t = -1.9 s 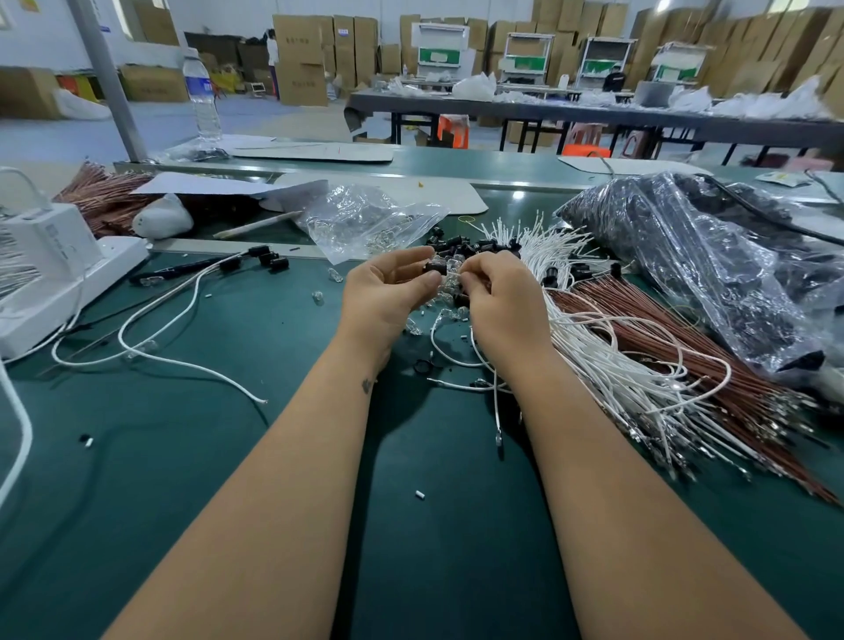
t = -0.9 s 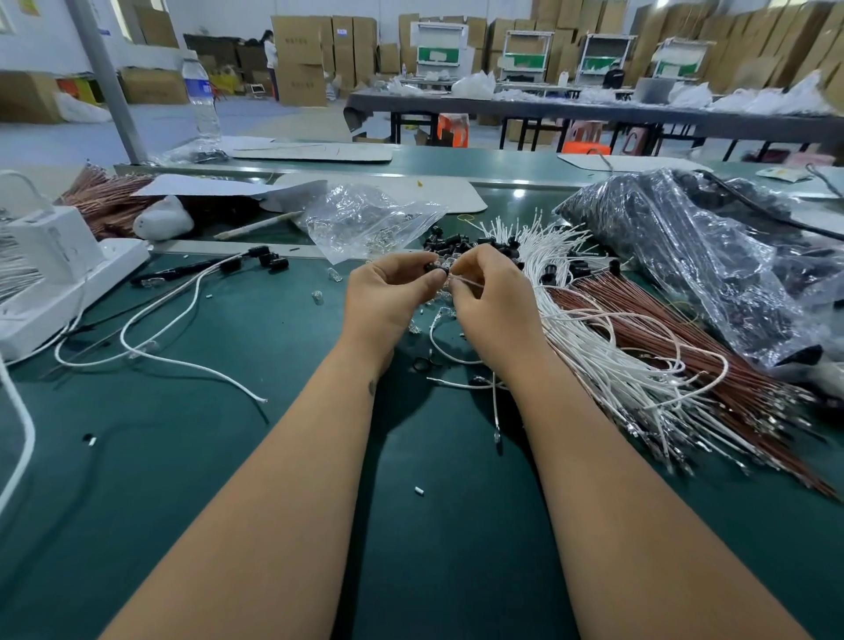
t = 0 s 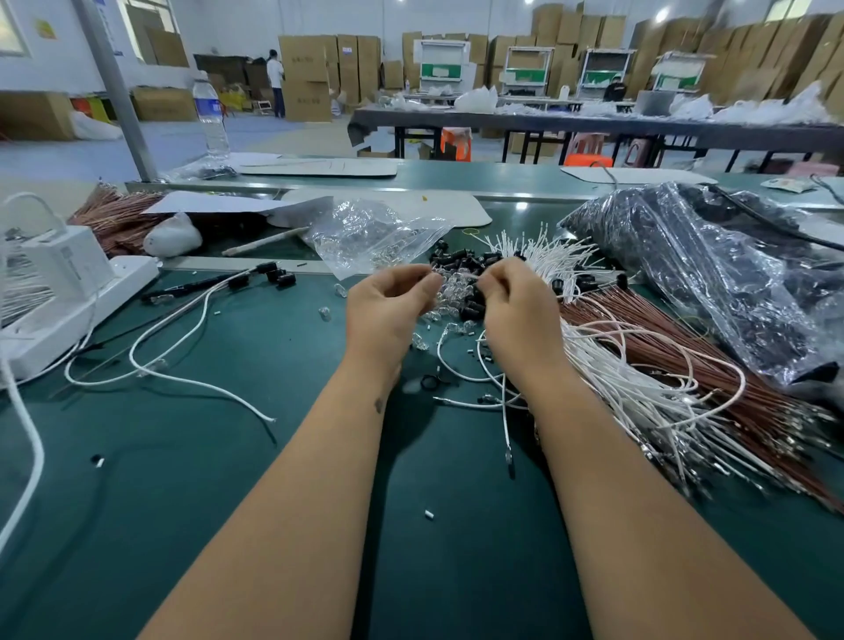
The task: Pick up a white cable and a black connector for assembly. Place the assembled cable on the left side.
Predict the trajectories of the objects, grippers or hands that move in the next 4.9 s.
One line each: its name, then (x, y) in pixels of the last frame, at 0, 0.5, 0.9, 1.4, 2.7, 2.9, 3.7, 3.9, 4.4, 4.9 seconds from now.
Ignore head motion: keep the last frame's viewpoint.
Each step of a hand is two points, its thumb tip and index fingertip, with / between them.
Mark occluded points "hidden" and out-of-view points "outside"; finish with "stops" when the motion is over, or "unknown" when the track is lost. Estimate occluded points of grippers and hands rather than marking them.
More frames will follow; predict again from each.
black connector: hidden hidden hidden hidden (397, 265) (424, 275) (430, 280) (440, 286) (447, 292) (501, 273)
white cable: hidden hidden hidden hidden (457, 366) (458, 363) (466, 369) (467, 367) (469, 368) (450, 266)
left hand: (436, 280)/(432, 272) (400, 259)/(410, 277) (443, 274)/(445, 275) (449, 271)/(451, 266) (390, 265)/(404, 269) (419, 286)/(421, 270) (431, 289)/(432, 269) (433, 288)/(436, 273) (432, 289)/(434, 269) (302, 288)/(317, 252)
right hand: (486, 273)/(479, 286) (485, 253)/(469, 268) (571, 272)/(567, 284) (555, 269)/(549, 283) (463, 287)/(448, 282) (458, 276)/(449, 276) (463, 276)/(455, 284) (458, 283)/(447, 285) (462, 289)/(447, 272) (519, 281)/(511, 276)

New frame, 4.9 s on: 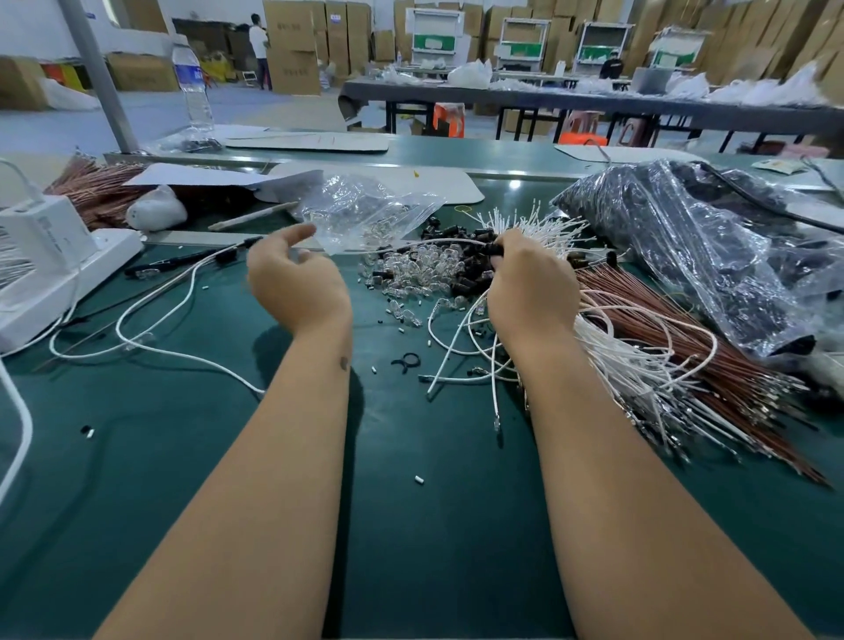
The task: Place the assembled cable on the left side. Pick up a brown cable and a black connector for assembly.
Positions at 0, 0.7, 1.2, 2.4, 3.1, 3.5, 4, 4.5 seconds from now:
black connector: (492, 249) (468, 254) (462, 267) (429, 267) (411, 254) (416, 255) (420, 257) (441, 258)
white cable: (442, 241) (405, 249) (425, 263) (399, 278) (380, 268) (387, 266) (393, 268) (411, 267)
left hand: (291, 263)/(306, 226) (374, 258)/(378, 217) (379, 274)/(403, 255) (417, 267)/(418, 267) (397, 255)/(401, 256) (402, 253)/(406, 259) (405, 260)/(409, 263) (424, 261)/(431, 261)
right hand: (510, 257)/(502, 253) (492, 262)/(472, 245) (484, 268)/(469, 263) (490, 284)/(476, 261) (468, 254)/(469, 235) (464, 243)/(465, 237) (464, 233)/(464, 238) (478, 235)/(475, 242)

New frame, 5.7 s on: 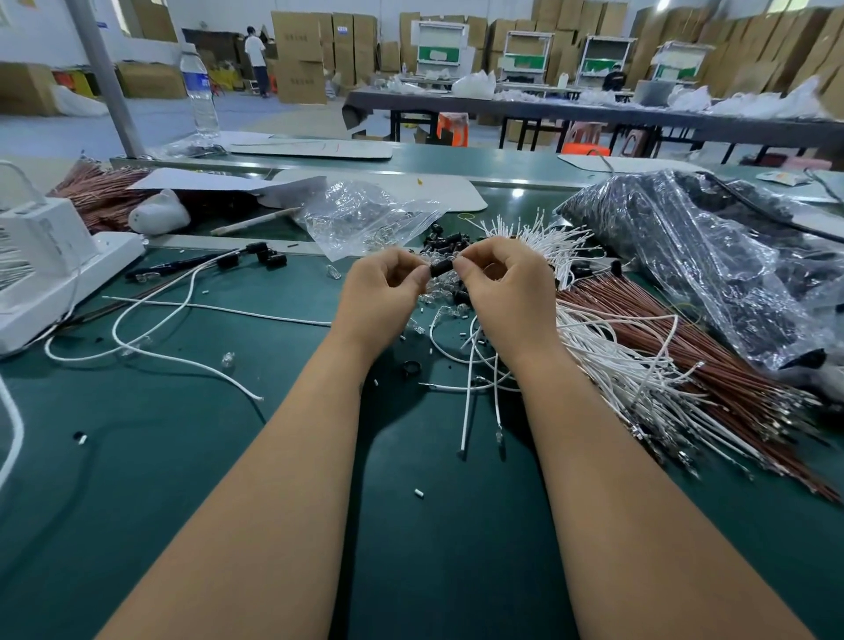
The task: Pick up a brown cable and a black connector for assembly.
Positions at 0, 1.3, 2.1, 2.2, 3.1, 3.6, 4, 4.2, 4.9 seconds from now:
black connector: (440, 267) (455, 259) (479, 275) (483, 281) (479, 273) (437, 259) (449, 262) stops
white cable: (411, 277) (425, 272) (447, 281) (448, 285) (445, 280) (406, 266) (413, 267) stops
brown cable: hidden hidden hidden hidden (617, 294) (509, 274) (498, 271) stops
left hand: (424, 269)/(428, 273) (445, 264)/(454, 261) (468, 275)/(468, 279) (470, 282)/(468, 286) (464, 274)/(469, 277) (425, 259)/(430, 257) (432, 262)/(438, 261) (433, 261)/(438, 262) (431, 265)/(437, 268)
right hand: (456, 256)/(457, 260) (462, 250)/(455, 251) (592, 241)/(583, 240) (617, 270)/(622, 260) (628, 256)/(621, 245) (483, 246)/(472, 240) (472, 259)/(457, 253) (493, 260)/(467, 243) (492, 264)/(465, 255)

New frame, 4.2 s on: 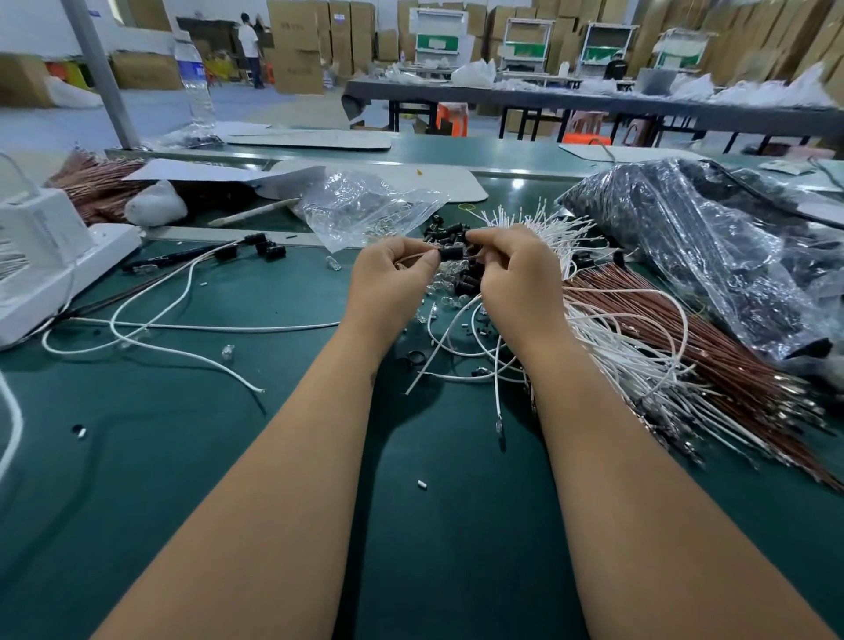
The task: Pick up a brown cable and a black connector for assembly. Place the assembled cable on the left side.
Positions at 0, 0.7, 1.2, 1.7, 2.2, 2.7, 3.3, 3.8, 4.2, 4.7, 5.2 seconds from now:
black connector: (451, 252) (447, 257) (455, 259) (489, 242) (454, 260) (441, 254) (448, 263) stops
white cable: (415, 259) (413, 265) (422, 263) (388, 248) (405, 263) (325, 303) (327, 307) (323, 315) (323, 316) (307, 317) (310, 321)
brown cable: (498, 261) (494, 264) (484, 262) (421, 244) (414, 262) (409, 263) (416, 276) (418, 281) (419, 275) (413, 274) (330, 330)
left hand: (434, 253)/(439, 254) (432, 257)/(438, 260) (438, 261)/(441, 260) (350, 254)/(352, 254) (406, 260)/(417, 253) (421, 261)/(429, 265) (435, 273)/(434, 273) (440, 273)/(440, 282) (437, 269)/(439, 277) (438, 274)/(444, 264) (428, 262)/(427, 267)
right hand: (495, 251)/(468, 233) (494, 255)/(466, 246) (478, 257)/(468, 224) (493, 245)/(488, 229) (456, 263)/(447, 249) (472, 258)/(463, 248) (471, 258)/(466, 255) (471, 256)/(465, 254) (470, 258)/(465, 251) (449, 257)/(461, 253) (444, 294)/(444, 300)

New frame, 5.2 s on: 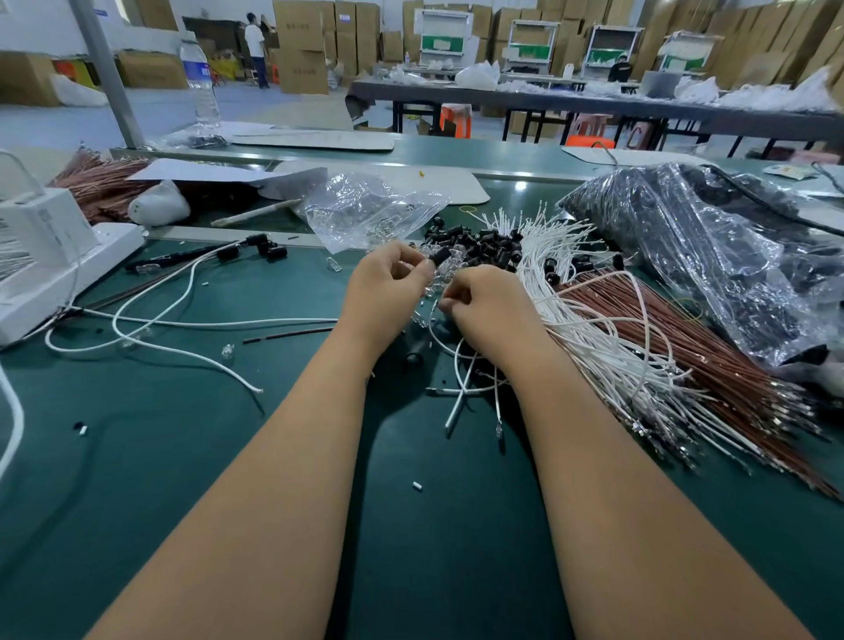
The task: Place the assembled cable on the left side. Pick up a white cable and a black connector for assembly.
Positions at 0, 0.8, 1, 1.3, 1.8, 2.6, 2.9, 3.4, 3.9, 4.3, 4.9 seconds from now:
black connector: (448, 259) (445, 264) (447, 264) (447, 264) (449, 276) (440, 254) (447, 264) (461, 249) (278, 251) (259, 234) (259, 234)
white cable: (310, 321) (306, 322) (304, 323) (302, 325) (297, 328) (300, 327) (301, 326) (290, 313) (133, 327) (143, 331) (143, 331)
brown cable: (330, 330) (325, 332) (320, 334) (319, 334) (317, 334) (317, 333) (321, 334) (317, 321) (148, 290) (140, 293) (129, 297)
left hand: (427, 264)/(427, 269) (427, 268)/(432, 274) (431, 270)/(435, 273) (436, 274)/(436, 272) (438, 283)/(438, 279) (432, 260)/(436, 271) (440, 270)/(445, 278) (434, 250)/(432, 273) (269, 212)/(271, 229) (173, 277)/(180, 264) (456, 289)/(470, 274)
right hand: (444, 296)/(443, 301) (467, 260)/(457, 252) (465, 262)/(463, 254) (468, 253)/(467, 260) (467, 269)/(469, 278) (482, 252)/(459, 246) (456, 259)/(454, 255) (475, 243)/(475, 240) (481, 258)/(477, 225) (478, 263)/(466, 251) (533, 294)/(535, 271)

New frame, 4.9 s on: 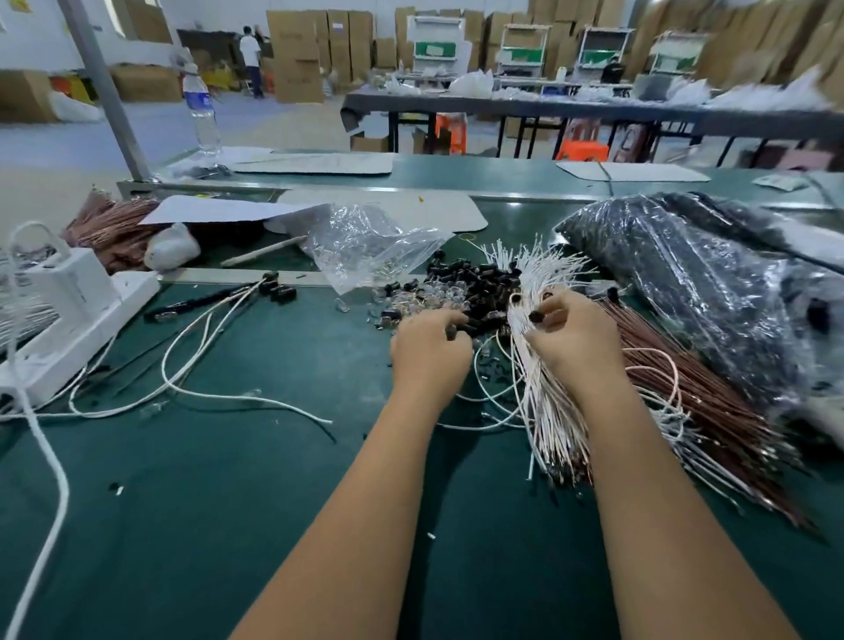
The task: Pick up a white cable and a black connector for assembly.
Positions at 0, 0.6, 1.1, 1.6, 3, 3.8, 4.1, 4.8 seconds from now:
white cable: (494, 383) (488, 430) (491, 428) (516, 373) (510, 427) (503, 427) stops
black connector: (455, 330) hidden hidden hidden hidden hidden (440, 298) (435, 303)
left hand: (459, 332)/(472, 316) (435, 327)/(462, 274) (419, 281)/(429, 282) (416, 307)/(428, 308) (400, 305)/(419, 301) (425, 315)/(434, 283) (442, 306)/(447, 288) (426, 306)/(431, 292)
right hand: (532, 335)/(534, 312) (463, 323)/(445, 317) (449, 313)/(451, 322) (552, 324)/(555, 255) (473, 317)/(465, 320) (469, 313)/(460, 310) (454, 311)/(450, 307) (468, 314)/(457, 311)

